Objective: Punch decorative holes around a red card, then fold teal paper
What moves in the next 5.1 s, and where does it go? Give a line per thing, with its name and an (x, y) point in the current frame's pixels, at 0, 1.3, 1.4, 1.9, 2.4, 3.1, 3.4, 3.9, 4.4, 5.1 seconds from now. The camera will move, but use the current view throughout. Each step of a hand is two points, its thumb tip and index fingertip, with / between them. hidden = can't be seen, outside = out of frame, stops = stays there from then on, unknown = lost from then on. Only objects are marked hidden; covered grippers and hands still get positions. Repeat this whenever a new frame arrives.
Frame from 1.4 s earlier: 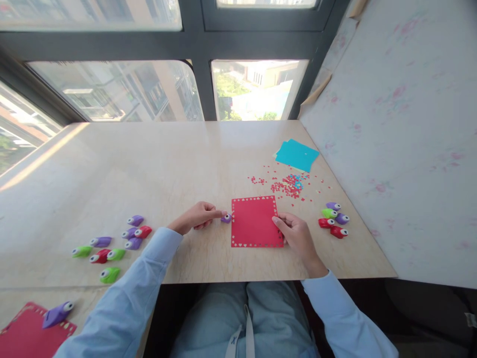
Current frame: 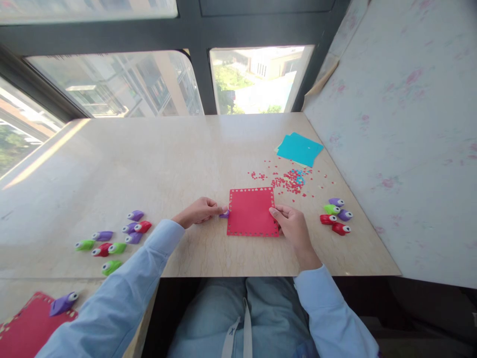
left hand: (229, 209)/(208, 212) (226, 216)/(211, 219) (226, 216)/(211, 219) (225, 209)/(212, 217) (221, 204)/(212, 212) (226, 208)/(212, 212) stops

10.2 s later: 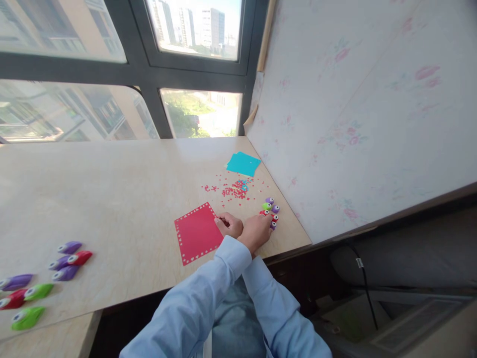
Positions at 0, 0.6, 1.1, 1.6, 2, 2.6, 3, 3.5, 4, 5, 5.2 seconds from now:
red card with punched border: hidden hidden (198, 239) (200, 238) (201, 238) (203, 238) (203, 237) (207, 221) (201, 216) stops
green craft punch: (28, 317) (28, 317) (28, 317) (28, 317) (28, 317) (38, 314) (113, 270) (171, 235) (173, 229) stops

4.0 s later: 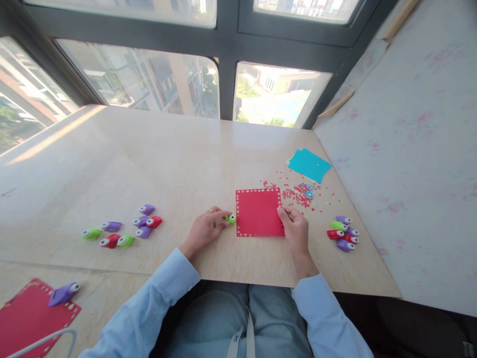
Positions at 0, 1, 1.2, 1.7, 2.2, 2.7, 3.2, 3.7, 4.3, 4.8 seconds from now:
left hand: (229, 222)/(233, 216) (227, 222)/(233, 216) (227, 222)/(233, 216) (230, 222)/(235, 216) (234, 222)/(235, 215) (232, 224)/(231, 218) (232, 219)/(227, 224) (239, 214)/(225, 227) (238, 216)/(228, 222) (238, 216)/(228, 222)

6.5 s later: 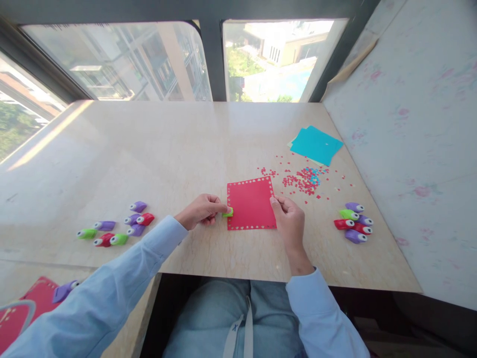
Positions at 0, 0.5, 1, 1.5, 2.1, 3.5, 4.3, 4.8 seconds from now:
red card with punched border: (250, 204) (250, 204) (250, 205) (251, 205) (251, 204) (261, 200) (266, 202) (257, 209)
green craft punch: (228, 212) (228, 213) (228, 213) (228, 214) (228, 214) (229, 214) (207, 211) (209, 215)
left hand: (231, 211)/(216, 212) (232, 210)/(218, 211) (233, 211)/(216, 212) (234, 211)/(220, 214) (235, 212)/(219, 213) (229, 207)/(219, 211) (213, 209)/(208, 209) (213, 211)/(208, 212)
right hand: (274, 199)/(270, 198) (274, 199)/(270, 198) (274, 201)/(269, 199) (274, 201)/(269, 199) (275, 200)/(270, 199) (287, 199)/(281, 197) (293, 201)/(287, 198) (282, 205)/(278, 202)

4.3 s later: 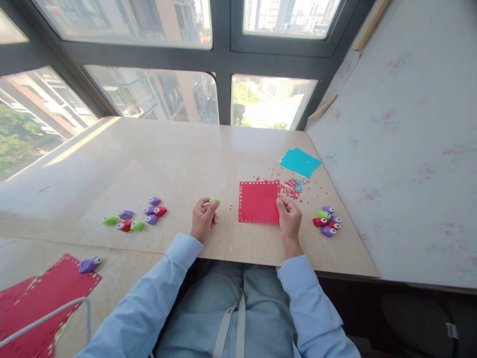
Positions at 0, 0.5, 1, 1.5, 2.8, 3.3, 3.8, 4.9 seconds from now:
red card with punched border: (259, 202) (252, 207) (252, 211) (284, 204) hidden (257, 203) (261, 207) (270, 219)
green craft punch: (215, 202) (217, 205) (216, 203) (218, 204) (321, 215) (320, 210) (315, 207) (315, 207)
left hand: (219, 201)/(213, 203) (219, 202)/(214, 206) (220, 203)/(215, 206) (221, 204)/(216, 207) (325, 223)/(316, 216) (314, 210)/(312, 207) (310, 202)/(312, 203) (157, 230)/(157, 227)
right hand: (280, 200)/(276, 200) (272, 202)/(269, 202) (271, 204)/(268, 203) (305, 203)/(302, 202) unknown

